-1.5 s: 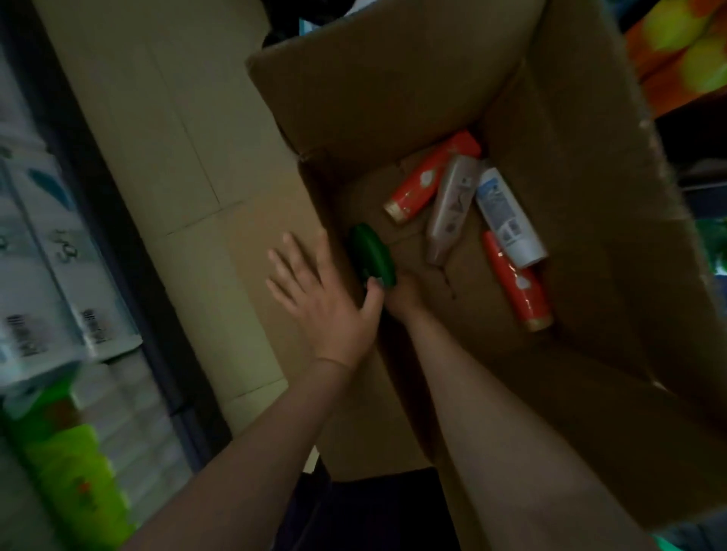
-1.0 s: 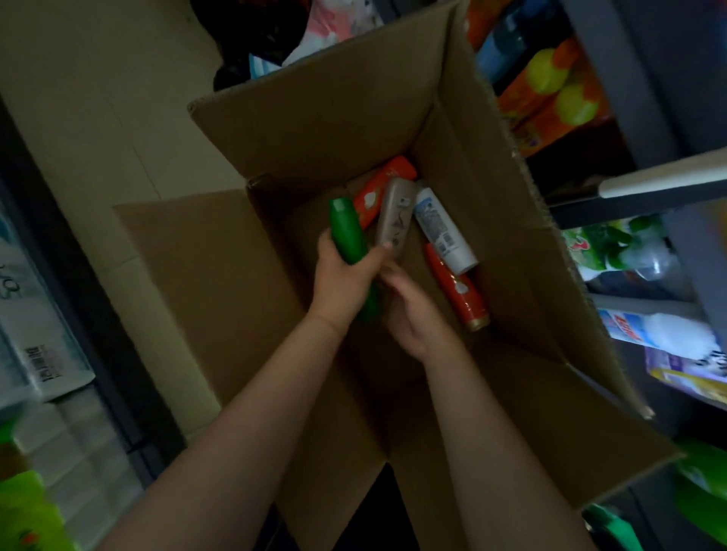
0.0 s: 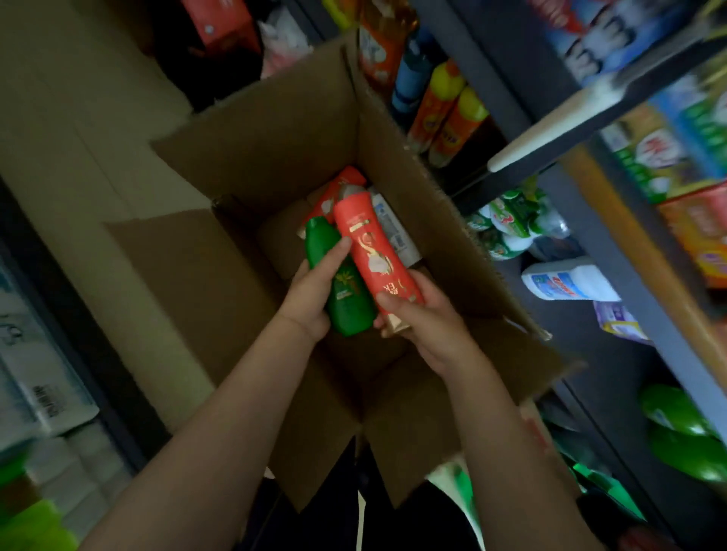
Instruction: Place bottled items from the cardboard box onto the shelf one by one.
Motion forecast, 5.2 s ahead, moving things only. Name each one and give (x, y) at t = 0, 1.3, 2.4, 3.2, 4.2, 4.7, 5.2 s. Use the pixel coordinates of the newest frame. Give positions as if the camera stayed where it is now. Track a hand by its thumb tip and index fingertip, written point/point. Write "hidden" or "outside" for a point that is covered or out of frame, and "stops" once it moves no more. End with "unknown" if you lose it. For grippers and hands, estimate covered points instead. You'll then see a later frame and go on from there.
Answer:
beige shampoo bottle: (351, 191) (351, 191) (351, 191) (351, 191) (351, 191) (351, 191) (346, 224)

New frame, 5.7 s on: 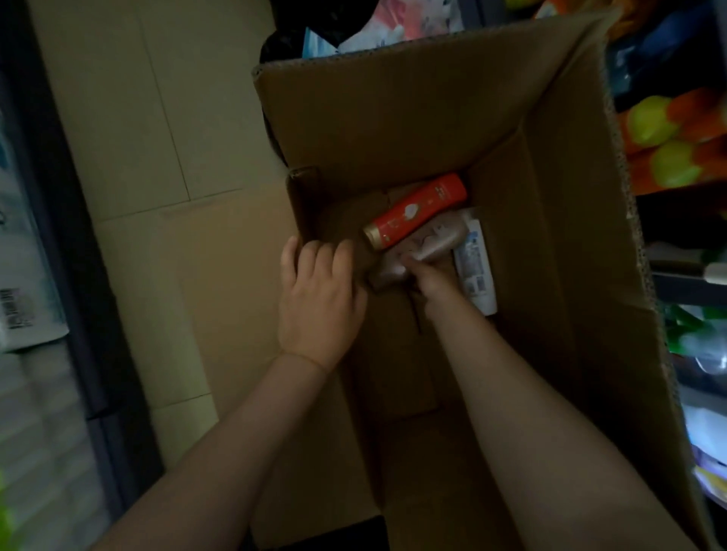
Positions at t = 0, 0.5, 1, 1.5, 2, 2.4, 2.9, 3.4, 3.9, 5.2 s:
red shampoo bottle with gold cap: (416, 211) (416, 211) (416, 211) (424, 222) (450, 280) (395, 299) (397, 300) outside hidden hidden
beige shampoo bottle: (419, 249) (406, 279) (366, 254) (353, 243) (359, 281) (413, 250) (414, 257) outside hidden hidden
white Pantene bottle: (475, 265) (475, 265) (475, 265) (475, 265) (475, 265) (479, 263) (438, 267) outside hidden hidden
left hand: (352, 282)/(340, 246) (389, 296)/(375, 229) (399, 261)/(363, 249) (381, 254)/(363, 220) (378, 254)/(372, 250) (442, 294)/(407, 271) (435, 292)/(410, 276) outside/(576, 510) unknown
right hand: (397, 253)/(413, 255) (413, 297)/(411, 277) (461, 185)/(426, 209) (416, 236)/(404, 202) (453, 248)/(437, 252) (486, 285)/(492, 273) (410, 300)/(438, 285) outside/(647, 541) unknown

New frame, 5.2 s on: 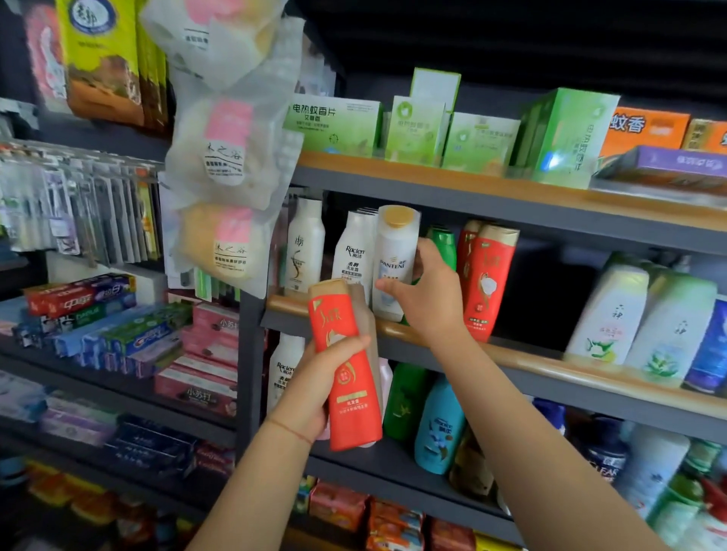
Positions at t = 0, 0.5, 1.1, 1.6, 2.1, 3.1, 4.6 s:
red shampoo bottle with gold cap: (345, 365) (341, 362) (343, 362) (349, 359) (393, 354) (283, 373) (243, 413)
beige shampoo bottle: (367, 341) (364, 337) (368, 335) (376, 343) (438, 341) (341, 241) (253, 365)
left hand: (371, 339)/(363, 335) (366, 339)/(362, 331) (369, 337)/(364, 332) (377, 334)/(367, 328) (421, 339)/(418, 315) (313, 343)/(307, 338) (227, 345)/(246, 350)
right hand: (377, 282)/(402, 255) (380, 267)/(417, 215) (402, 245)/(409, 203) (397, 254)/(405, 230) (439, 327)/(434, 336) (340, 241)/(349, 236) (286, 291)/(273, 280)

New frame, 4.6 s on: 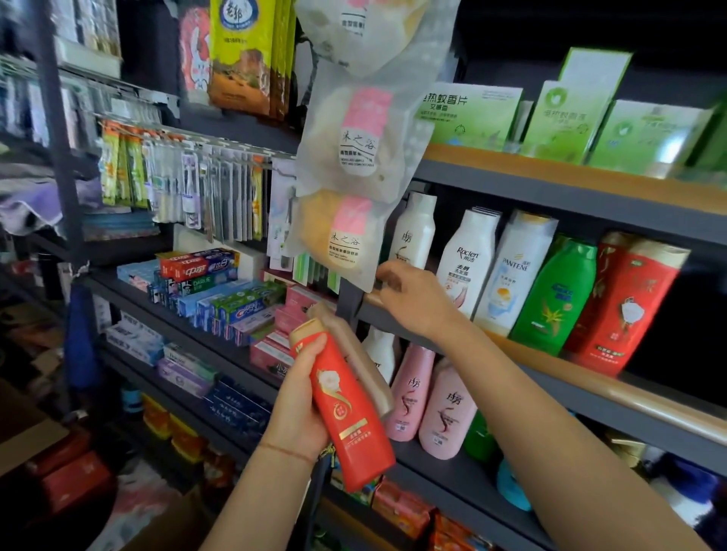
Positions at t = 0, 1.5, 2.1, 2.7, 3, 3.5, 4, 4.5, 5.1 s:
red shampoo bottle with gold cap: (342, 404) (347, 396) (376, 405) (382, 400) (377, 407) (372, 406) (364, 403) (373, 412) (593, 311)
beige shampoo bottle: (354, 358) (362, 353) (396, 357) (436, 232) (415, 238) (410, 247) stops
left hand: (333, 335)/(347, 342) (341, 331)/(356, 336) (376, 336)/(393, 342) (376, 327)/(383, 337) (374, 331)/(382, 344) (369, 331)/(379, 343) (365, 332)/(375, 344) (373, 332)/(386, 342) (547, 245)/(583, 259)
right hand: (389, 287)/(376, 274) (408, 272)/(389, 268) (386, 301)/(411, 312) (436, 207)/(450, 192) (409, 222)/(426, 205) (405, 221)/(426, 211) (412, 219)/(428, 199) (426, 231)/(434, 191) (569, 342)/(573, 303)

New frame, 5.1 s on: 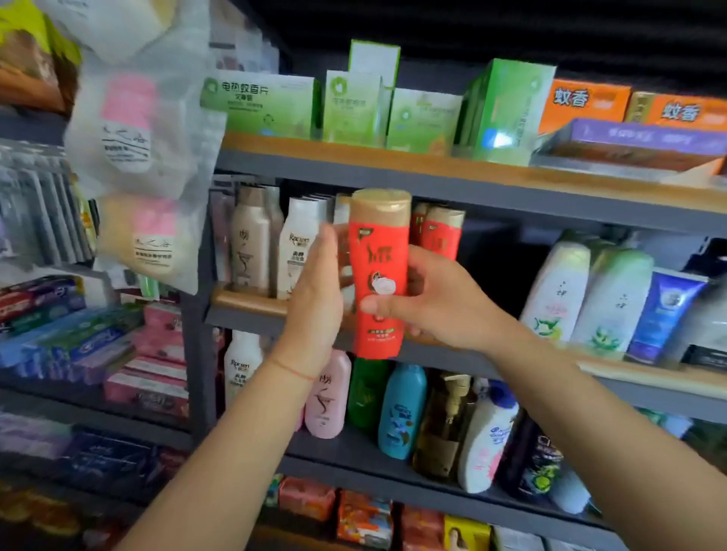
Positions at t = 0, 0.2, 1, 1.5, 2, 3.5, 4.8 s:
red shampoo bottle with gold cap: (441, 236) (441, 236) (433, 257) (427, 248) (421, 239) (425, 228) hidden
red shampoo bottle with gold cap: (379, 274) (473, 253) (506, 248) (443, 269) (441, 269) (442, 260) (479, 274)
left hand: (330, 222)/(369, 230) (425, 308)/(426, 316) (462, 332)/(437, 314) (436, 347)/(430, 340) (436, 352)/(427, 353) (461, 245)/(430, 252) (499, 247)/(489, 255)
right hand: (363, 305)/(366, 270) (450, 271)/(460, 246) (480, 266)/(491, 237) (428, 291)/(437, 264) (421, 283)/(449, 265) (469, 235)/(424, 256) (511, 238)/(461, 258)

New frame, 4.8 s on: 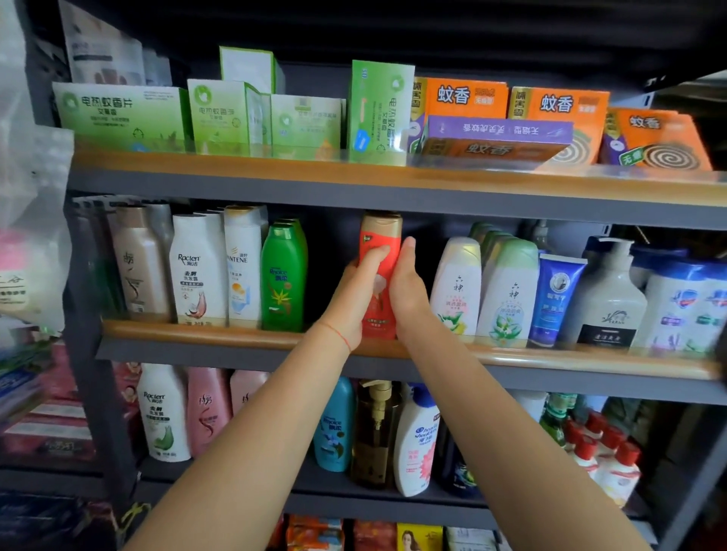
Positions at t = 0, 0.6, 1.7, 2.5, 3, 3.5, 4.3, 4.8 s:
bright green shampoo bottle: (282, 278) (282, 278) (289, 279) (302, 279) (325, 280) (328, 280) (331, 286) (331, 286)
left hand: (392, 248)/(393, 256) (403, 240)/(389, 245) (262, 306)/(262, 284) (273, 310)/(276, 293) (325, 294)/(309, 269) (327, 295)/(323, 277) (270, 291)/(229, 239) (270, 302)/(238, 251)
right hand: (407, 238)/(368, 261) (418, 243)/(387, 261) (254, 259)/(304, 228) (277, 281)/(309, 265) (309, 283)/(340, 257) (319, 275)/(329, 221) (283, 256)/(273, 229) (286, 262)/(279, 240)

